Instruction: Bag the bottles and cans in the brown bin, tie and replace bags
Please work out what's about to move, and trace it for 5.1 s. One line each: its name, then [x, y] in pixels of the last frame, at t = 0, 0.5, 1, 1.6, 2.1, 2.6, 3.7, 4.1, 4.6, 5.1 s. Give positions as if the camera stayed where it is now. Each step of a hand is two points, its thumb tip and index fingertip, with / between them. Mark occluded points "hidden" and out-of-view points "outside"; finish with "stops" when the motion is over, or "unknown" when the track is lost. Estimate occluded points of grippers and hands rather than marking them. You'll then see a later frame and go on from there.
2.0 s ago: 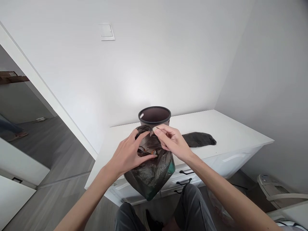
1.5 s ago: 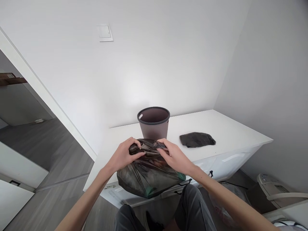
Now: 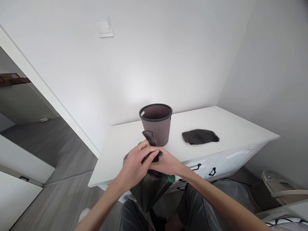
filled dark trash bag: [150, 185] [151, 180] [150, 172] [156, 179] [155, 178] [157, 182] [150, 176] [151, 177] [149, 171] [151, 178]
left hand: [154, 149]/[162, 152] [151, 154]/[147, 155] [126, 141]/[131, 146] [153, 153]/[152, 161] [146, 149]/[148, 153] [151, 159]/[153, 164] [144, 147]/[146, 165] [150, 140]/[155, 150] [137, 139]/[141, 140] [137, 142]/[142, 148]
right hand: [144, 165]/[146, 158] [145, 148]/[149, 157] [160, 137]/[158, 145] [148, 147]/[150, 156] [153, 145]/[156, 156] unknown

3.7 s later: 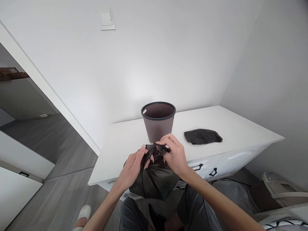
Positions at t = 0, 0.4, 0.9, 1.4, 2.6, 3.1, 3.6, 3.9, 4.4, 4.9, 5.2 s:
filled dark trash bag: [153, 177] [153, 178] [151, 172] [154, 180] [193, 202] [201, 123] [194, 113] [192, 115] [196, 117] stops
left hand: [147, 147]/[149, 165] [153, 140]/[158, 150] [139, 138]/[143, 139] [139, 141]/[144, 148] [199, 176]/[206, 183] [135, 150]/[134, 152] [134, 150]/[134, 154] [134, 150]/[135, 154] [135, 151]/[135, 154] stops
right hand: [160, 146]/[157, 149] [159, 147]/[152, 149] [170, 155]/[160, 155] [178, 169]/[180, 176] [204, 177]/[204, 186] [215, 120]/[216, 129] [194, 115]/[191, 119] [190, 120]/[189, 123] [189, 140]/[194, 135] stops

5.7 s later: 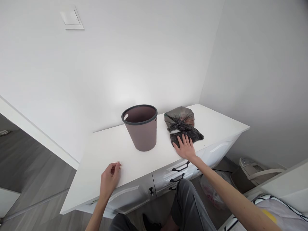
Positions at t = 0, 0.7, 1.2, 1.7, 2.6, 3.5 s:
empty dark bin liner: [187, 135] [187, 139] [187, 138] [187, 138] [165, 161] [145, 165]
left hand: [120, 163]/[121, 167] [120, 164]/[121, 168] [121, 163]/[122, 167] [120, 163]/[121, 167] [134, 168]/[136, 164] [135, 162]/[131, 175]
right hand: [174, 144]/[179, 136] [174, 148]/[178, 140] [176, 146]/[178, 139] [176, 147]/[178, 140] [171, 153]/[168, 159] [156, 162]/[157, 149]

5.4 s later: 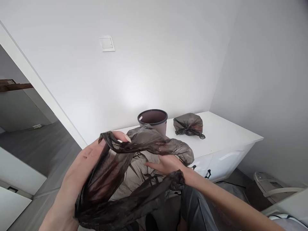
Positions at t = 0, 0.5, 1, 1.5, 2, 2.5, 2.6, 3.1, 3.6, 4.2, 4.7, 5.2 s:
empty dark bin liner: [135, 176] [140, 157] [145, 124] [145, 129] [141, 135] [142, 134] [143, 134] [151, 125] [153, 129] [154, 137] [154, 136] [175, 134]
brown waste bin: [153, 121] [153, 121] [153, 121] [153, 121] [153, 121] [153, 121] [153, 121] [153, 121] [153, 121] [153, 121] [153, 130] [170, 132]
right hand: [147, 166]/[155, 165] [153, 124]/[145, 125] [156, 124]/[160, 125] [154, 127]/[151, 124] [149, 120]/[144, 121] [140, 128]/[139, 125] [142, 126]/[142, 123] [159, 107]/[158, 108] [168, 116]/[164, 121] [180, 142]/[175, 142] [156, 137]/[157, 134] [181, 134]/[183, 134]

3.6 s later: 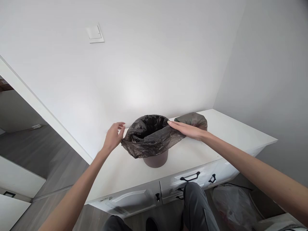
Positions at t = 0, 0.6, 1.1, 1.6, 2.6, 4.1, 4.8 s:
filled dark trash bag: [193, 121] [193, 121] [193, 121] [193, 121] [193, 121] [161, 145] [157, 152]
empty dark bin liner: [150, 136] [151, 145] [152, 145] [178, 148] [233, 126] [232, 130] [232, 130]
brown waste bin: [154, 146] [154, 146] [151, 145] [178, 149] [233, 128] [232, 132] [232, 132]
left hand: [127, 128]/[127, 128] [133, 167]/[135, 159] [134, 147]/[139, 139] [130, 171]/[130, 162] [131, 169]/[131, 161] [158, 146]/[160, 146] [145, 138]/[142, 135]
right hand: [168, 122]/[163, 127] [183, 153]/[177, 153] [154, 150]/[154, 144] [186, 154]/[188, 147] [203, 142]/[201, 135] [161, 154]/[163, 153] [164, 162]/[165, 156]

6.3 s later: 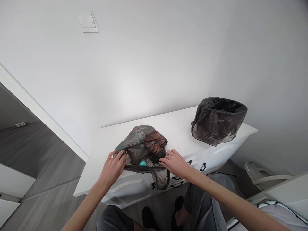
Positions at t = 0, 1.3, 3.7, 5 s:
filled dark trash bag: [144, 150] [140, 145] [135, 152] [135, 152]
clear bottle with green cap: [142, 157] [142, 157] hidden [95, 136]
orange drink can: [156, 145] [156, 145] [148, 145] [151, 146]
left hand: [126, 160]/[129, 157] [123, 148]/[122, 139] unknown
right hand: [160, 163]/[160, 164] [161, 153]/[158, 137] [158, 153]/[152, 147] [152, 152]/[153, 140]

